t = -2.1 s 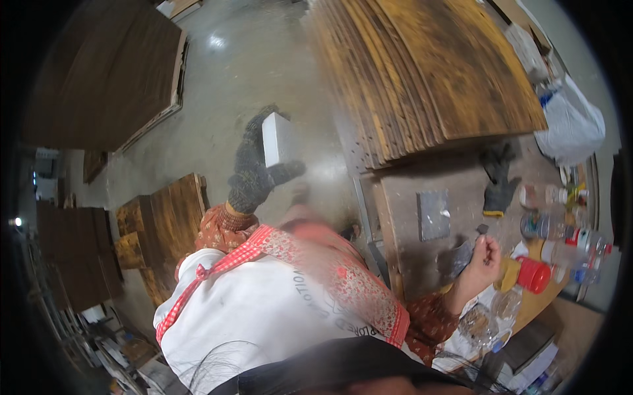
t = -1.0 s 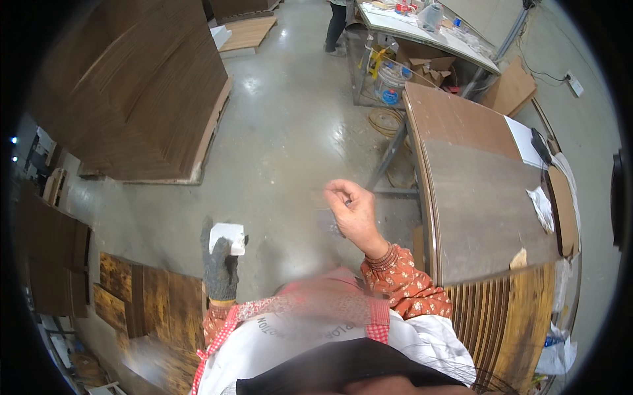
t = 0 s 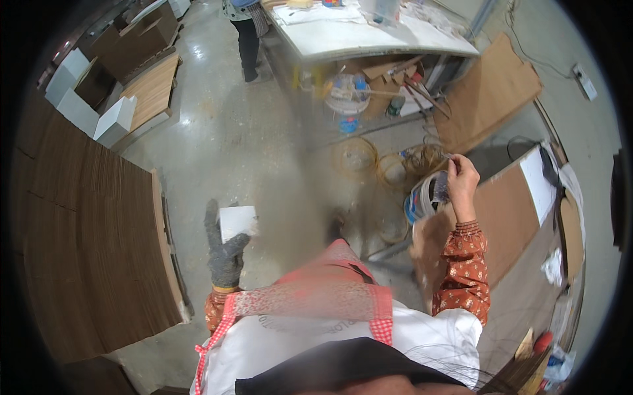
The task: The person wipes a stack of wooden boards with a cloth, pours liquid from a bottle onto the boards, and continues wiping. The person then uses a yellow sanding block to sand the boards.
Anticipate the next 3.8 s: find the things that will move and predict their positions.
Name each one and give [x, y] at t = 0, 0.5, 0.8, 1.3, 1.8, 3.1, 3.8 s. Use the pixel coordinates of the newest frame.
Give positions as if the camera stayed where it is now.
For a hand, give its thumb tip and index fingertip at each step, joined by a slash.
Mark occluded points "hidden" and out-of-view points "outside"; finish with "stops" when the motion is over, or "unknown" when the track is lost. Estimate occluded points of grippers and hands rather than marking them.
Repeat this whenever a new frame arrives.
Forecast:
white sanding block: [237, 222] [250, 114] [269, 70] [264, 64] [273, 63] [395, 152] [386, 131]
yellow-handled knife: hidden hidden hidden [323, 110] [359, 111] [357, 178] [353, 162]
left hand: [245, 239]/[217, 203] [257, 118]/[234, 107] [271, 73]/[260, 62] [265, 68]/[260, 55] [274, 68]/[269, 55] [394, 151]/[398, 153] [383, 133]/[389, 134]
right hand: [453, 160]/[453, 156] [456, 156]/[460, 155] [373, 126]/[376, 126] [315, 106]/[326, 106] [350, 107]/[354, 108] [354, 169]/[351, 182] [349, 157]/[348, 168]

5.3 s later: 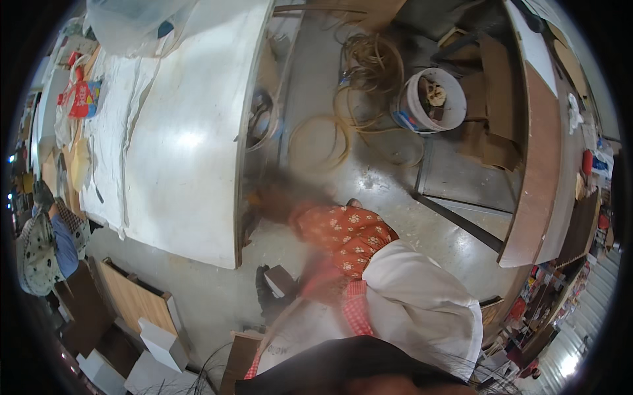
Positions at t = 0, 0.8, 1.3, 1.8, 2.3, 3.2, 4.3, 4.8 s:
white sanding block: hidden [427, 235] [457, 290] [481, 285] [506, 285] [548, 267] [580, 219] [580, 218]
grey work glove with yellow cuff: hidden hidden hidden hidden hidden [586, 213] [586, 213] [580, 193]
right hand: [260, 207]/[260, 197] [423, 234]/[434, 215] [458, 285]/[458, 281] [483, 286]/[480, 280] [509, 287]/[505, 281] [548, 269]/[548, 266] [579, 217]/[582, 213] [580, 190]/[581, 186]

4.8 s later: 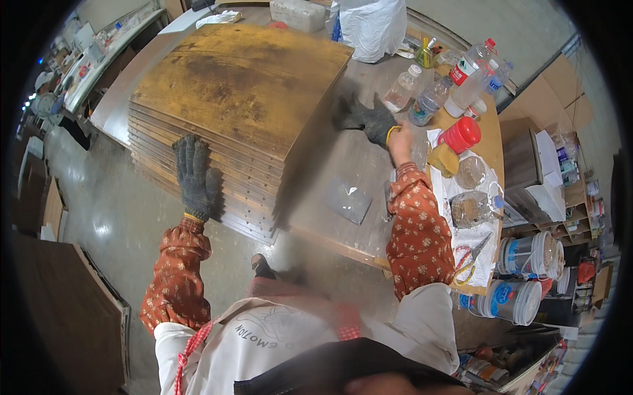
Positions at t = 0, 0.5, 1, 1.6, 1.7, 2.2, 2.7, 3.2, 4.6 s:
grey work glove with yellow cuff: [369, 118] [373, 165] [254, 253] [328, 290] [322, 291] [293, 302] [277, 284] [242, 288] hidden
left hand: [214, 167]/[201, 142] [257, 182]/[258, 154] [267, 246]/[283, 232] [306, 261]/[318, 260] [311, 266]/[320, 262] [309, 301]/[324, 295] [309, 294]/[324, 269] [295, 309]/[303, 295] [140, 100]/[141, 93]
right hand: [395, 126]/[398, 119] [361, 188]/[374, 185] [267, 269]/[274, 276] [294, 294]/[299, 290] [303, 289]/[309, 288] [310, 288]/[314, 275] [318, 279]/[311, 257] [346, 285]/[309, 233] [292, 147]/[310, 125]

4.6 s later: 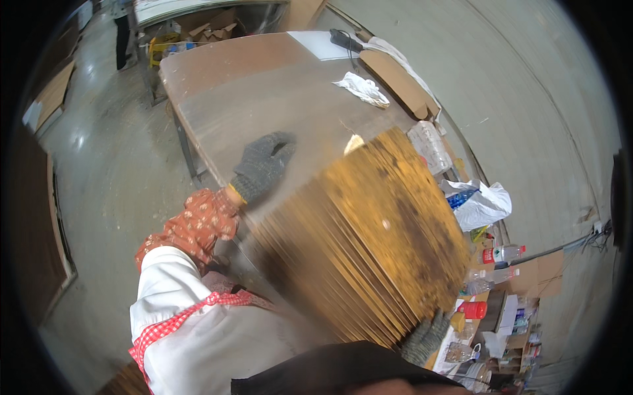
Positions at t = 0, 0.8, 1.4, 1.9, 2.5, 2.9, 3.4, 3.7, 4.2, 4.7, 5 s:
beige cloth rag: [354, 144] [361, 151] [426, 286] [426, 312] [406, 300] [406, 298] [412, 309] [316, 200] [312, 232] [300, 256] [357, 327]
left hand: [289, 152]/[293, 142] [358, 147]/[363, 143] [403, 250]/[435, 254] [373, 164]/[378, 142] [363, 164]/[376, 147] [372, 170]/[380, 151] [379, 171]/[386, 153] [381, 175]/[387, 153] [381, 172]/[389, 152] [379, 168]/[389, 149] [381, 166]/[388, 149]
right hand: [423, 321]/[438, 311] [427, 339]/[440, 332] [430, 286]/[446, 284] [419, 303]/[430, 306] [389, 283]/[414, 284] [389, 277]/[412, 279] [397, 285]/[422, 291] [312, 212]/[333, 208] [308, 231]/[327, 235] [301, 259]/[323, 267] [336, 310]/[353, 319]

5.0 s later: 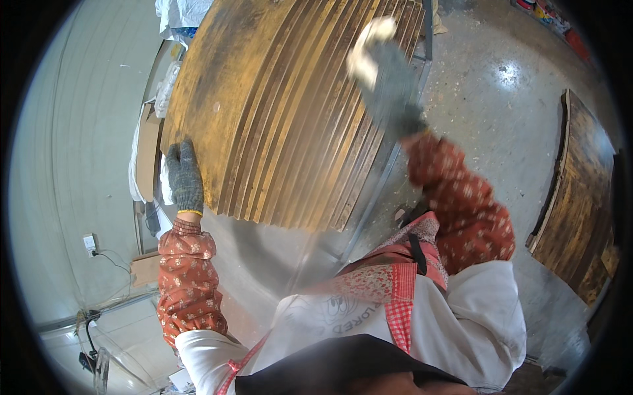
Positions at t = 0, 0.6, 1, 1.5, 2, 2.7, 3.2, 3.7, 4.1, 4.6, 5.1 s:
beige cloth rag: [368, 49] [334, 160] [391, 40] [384, 50] [439, 38] outside [235, 40] [462, 138] [415, 95] [377, 5] [357, 29]
left hand: [187, 145]/[177, 145] [186, 148]/[176, 147] [184, 151]/[177, 146] [179, 152]/[177, 151] [187, 161]/[181, 157] outside [257, 35]/[209, 43] [464, 162]/[440, 163] [420, 96]/[399, 105] [376, 2]/[351, 14] [366, 12]/[322, 35]
right hand: [356, 87]/[357, 62] [347, 180]/[337, 151] [382, 74]/[386, 46] [384, 92]/[382, 65] [434, 50]/[426, 44] outside outside outside outside outside [401, 10]/[347, 35]

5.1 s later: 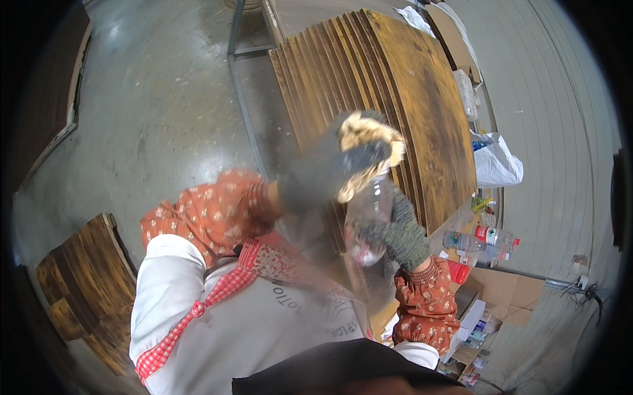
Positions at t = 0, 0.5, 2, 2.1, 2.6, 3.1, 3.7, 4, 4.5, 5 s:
beige cloth rag: [370, 151] [335, 74] [317, 85] [307, 59] [319, 84] [329, 125] [312, 100] [324, 143] [280, 136] [305, 148]
small clear bottle with white cap: [369, 217] [477, 148] [476, 147] [477, 148] [478, 150] [477, 147] [474, 144] [471, 138] [428, 168] [350, 198]
left hand: [374, 170]/[384, 130] [353, 93]/[348, 78] [334, 107]/[325, 72] [326, 80]/[318, 53] [334, 103]/[325, 74] [336, 150]/[337, 120] [326, 124]/[325, 95] [329, 161]/[325, 134] [256, 128]/[278, 129] [272, 126]/[299, 122]
right hand: [353, 225]/[369, 178] [473, 145]/[485, 136] [477, 136]/[483, 132] [477, 137]/[485, 134] [480, 141]/[482, 137] [477, 137]/[479, 134] [473, 136]/[483, 136] [460, 124]/[480, 127] [409, 170]/[426, 142] [321, 219]/[326, 171]

